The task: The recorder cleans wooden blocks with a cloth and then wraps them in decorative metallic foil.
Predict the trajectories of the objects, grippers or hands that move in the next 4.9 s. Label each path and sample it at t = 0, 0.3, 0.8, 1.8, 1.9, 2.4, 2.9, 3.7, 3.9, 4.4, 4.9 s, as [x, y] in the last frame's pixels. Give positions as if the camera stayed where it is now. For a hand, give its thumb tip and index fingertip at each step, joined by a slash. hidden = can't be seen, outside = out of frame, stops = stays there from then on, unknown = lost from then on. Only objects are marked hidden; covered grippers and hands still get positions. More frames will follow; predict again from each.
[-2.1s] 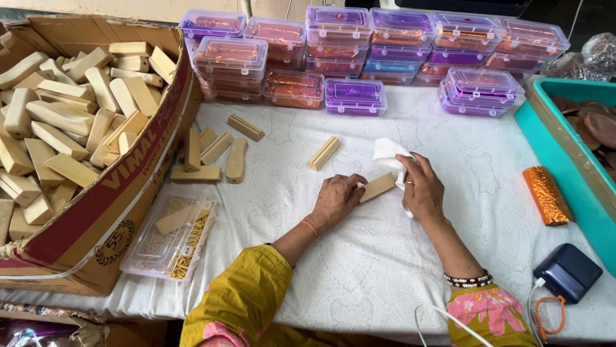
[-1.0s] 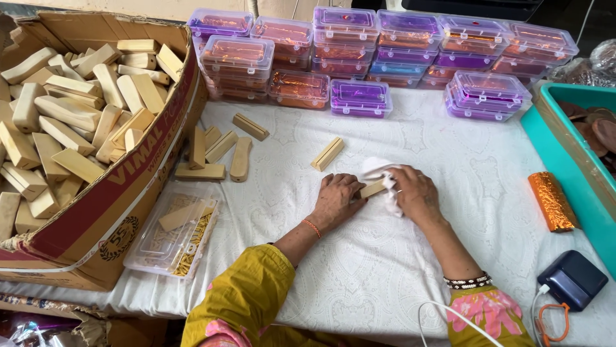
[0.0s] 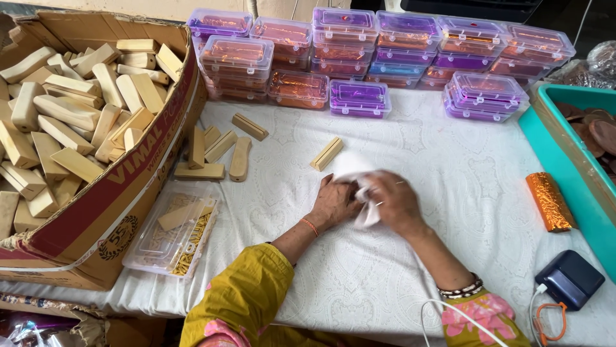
white cloth: [360, 185] [388, 177] [376, 185] [386, 168] [355, 189] [388, 177] [384, 177] [396, 179] [390, 172] [395, 178] [380, 183]
left hand: [367, 196]/[357, 192] [365, 195]/[355, 187] [363, 200]/[356, 183] [359, 196]/[359, 186] [357, 198]/[357, 187] [361, 199]/[367, 184] [364, 201]/[361, 187] [367, 202]/[365, 189] [368, 201]/[365, 188] [364, 200]/[362, 187] [366, 200]/[359, 190]
right hand: [376, 192]/[376, 173] [398, 185]/[399, 172] [389, 196]/[380, 174] [397, 172]/[407, 160] [372, 186]/[378, 169] [402, 181]/[404, 170] [393, 184]/[396, 172] [403, 185]/[405, 172] [402, 175]/[407, 166] [400, 183]/[404, 174] [392, 194]/[389, 176]

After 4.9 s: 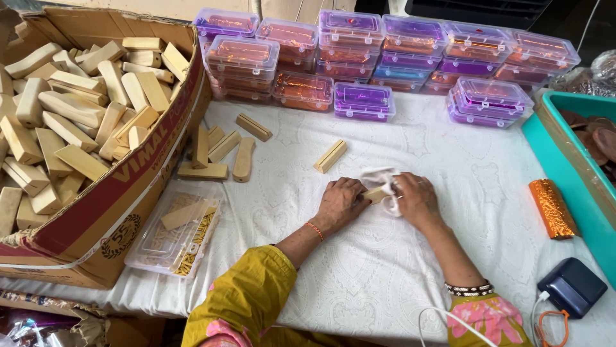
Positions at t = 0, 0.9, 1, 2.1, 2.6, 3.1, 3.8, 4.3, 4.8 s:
white cloth: [384, 187] [401, 180] [395, 181] [389, 189] [404, 180] [359, 183] [368, 186] [362, 186] [392, 190]
grooved wooden block: [374, 194] [373, 184] [373, 186] [366, 180] [342, 167] stops
grooved wooden block: [330, 156] [330, 156] [330, 156] [362, 166] [342, 150] hidden hidden hidden [378, 199]
left hand: [370, 203]/[364, 193] [361, 197]/[356, 183] [362, 196]/[355, 181] [353, 197]/[364, 177] [335, 166]/[336, 155] [374, 209]/[367, 174] [373, 213]/[364, 198] [372, 209]/[365, 198] [372, 202]/[361, 203]
right hand: [396, 198]/[394, 180] [411, 187]/[414, 174] [408, 187]/[410, 174] [396, 194]/[394, 180] [410, 180]/[413, 170] [379, 201]/[377, 180] [381, 200]/[381, 185] [380, 196]/[385, 182] [396, 185]/[405, 175]

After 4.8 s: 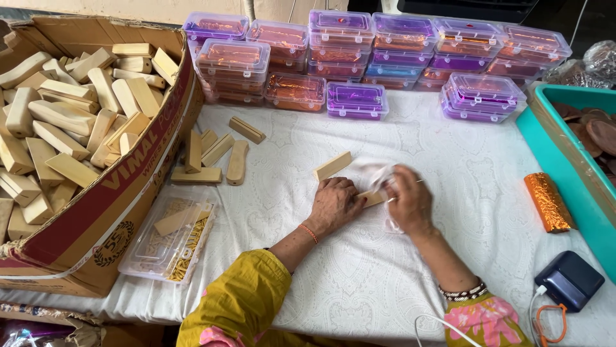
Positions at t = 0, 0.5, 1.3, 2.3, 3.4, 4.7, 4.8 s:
white cloth: [385, 188] [394, 185] [351, 189] [394, 179] [397, 184] [421, 190] [418, 182]
left hand: [364, 201]/[354, 202] [361, 197]/[358, 183] [362, 200]/[357, 195] [359, 196]/[354, 194] [359, 202]/[355, 193] [355, 204]/[358, 185] [356, 204]/[360, 182]
right hand: [388, 183]/[397, 173] [396, 182]/[403, 174] [368, 196]/[370, 182] [400, 180]/[404, 170] [403, 187]/[404, 174] [421, 210]/[412, 186] [419, 202]/[412, 182]

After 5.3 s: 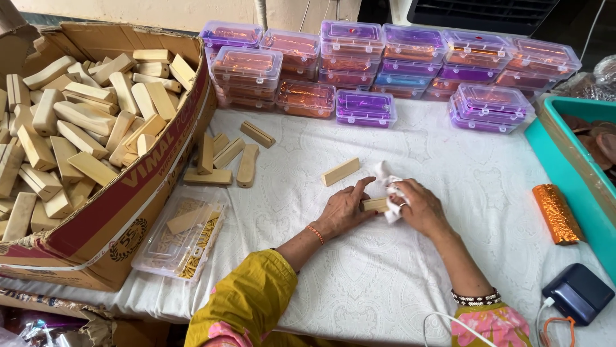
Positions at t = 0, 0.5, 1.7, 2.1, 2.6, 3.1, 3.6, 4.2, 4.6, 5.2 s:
white cloth: [390, 191] [377, 195] [373, 196] [399, 187] [380, 192] [369, 197] [382, 199] [381, 196] [395, 195] [403, 196]
grooved wooden block: [377, 204] hidden [370, 206] [377, 203] [371, 199] [365, 202] [372, 200] [372, 194] [373, 190] [383, 220]
left hand: [376, 216]/[373, 179] [370, 198]/[364, 196] [365, 199]/[358, 203] [373, 205]/[360, 200] [367, 208]/[361, 195] [375, 210]/[361, 199] [374, 212]/[364, 196] [371, 201]/[368, 184] [358, 182]/[360, 177] [383, 203]/[395, 208]
right hand: [395, 206]/[392, 187] [382, 206]/[379, 187] [377, 209]/[378, 192] [403, 194]/[410, 179] [382, 206]/[383, 183] [371, 212]/[372, 189] [382, 198]/[388, 177] [382, 196]/[394, 182] [391, 189]/[399, 181] [400, 183]/[405, 181]

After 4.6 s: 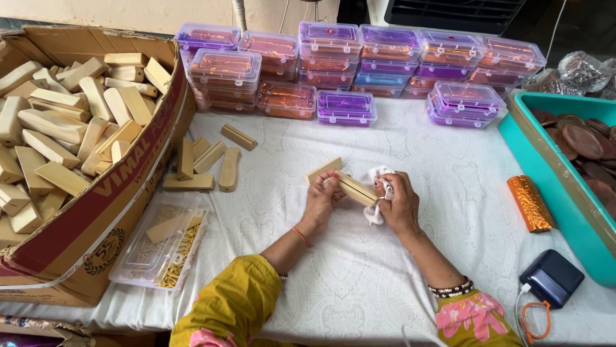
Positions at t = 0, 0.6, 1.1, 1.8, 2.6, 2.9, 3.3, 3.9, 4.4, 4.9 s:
white cloth: [378, 193] [385, 194] [359, 200] [384, 197] [385, 201] [364, 209] [380, 200] [361, 205] [380, 196] [396, 212]
grooved wooden block: [356, 189] [368, 218] [358, 225] [364, 211] [367, 222] [354, 215] [364, 209] [359, 215] [365, 214] [382, 222]
left hand: [342, 182]/[343, 176] [367, 202]/[379, 206] [353, 197]/[360, 200] [366, 205]/[365, 192] [368, 215]/[375, 208] [355, 196]/[365, 198] [368, 215]/[369, 211] [365, 226]/[367, 216] [368, 230]/[371, 202] [385, 238]/[388, 210]
right hand: [375, 187]/[381, 179] [382, 181]/[387, 179] [353, 207]/[357, 195] [383, 185]/[386, 181] [385, 186]/[384, 186] [365, 209]/[371, 198] [379, 187]/[382, 185] [358, 202]/[360, 192] [383, 183]/[382, 181] [405, 193]/[400, 195]

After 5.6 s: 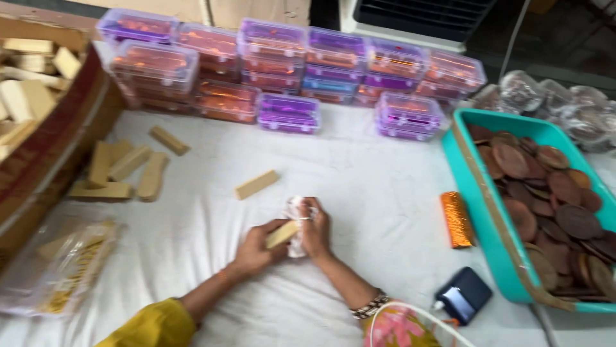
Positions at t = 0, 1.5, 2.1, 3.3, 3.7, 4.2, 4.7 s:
white cloth: [297, 222] [344, 195] [340, 191] [360, 201] [357, 196] [332, 197] [370, 197]
grooved wooden block: [282, 234] hidden hidden [343, 195] [347, 207] [347, 198] [346, 190]
left hand: [286, 248]/[292, 225] [343, 196]/[348, 203] [332, 195]/[341, 198] [334, 191]/[341, 186] [344, 198]/[350, 193] [338, 197]/[341, 195] [349, 199]/[348, 188]
right hand: [303, 204]/[300, 204] [341, 185]/[341, 180] [336, 196]/[339, 189] [366, 184]/[363, 180] [359, 179]/[357, 178] [332, 206]/[335, 192] [379, 178]/[375, 173]

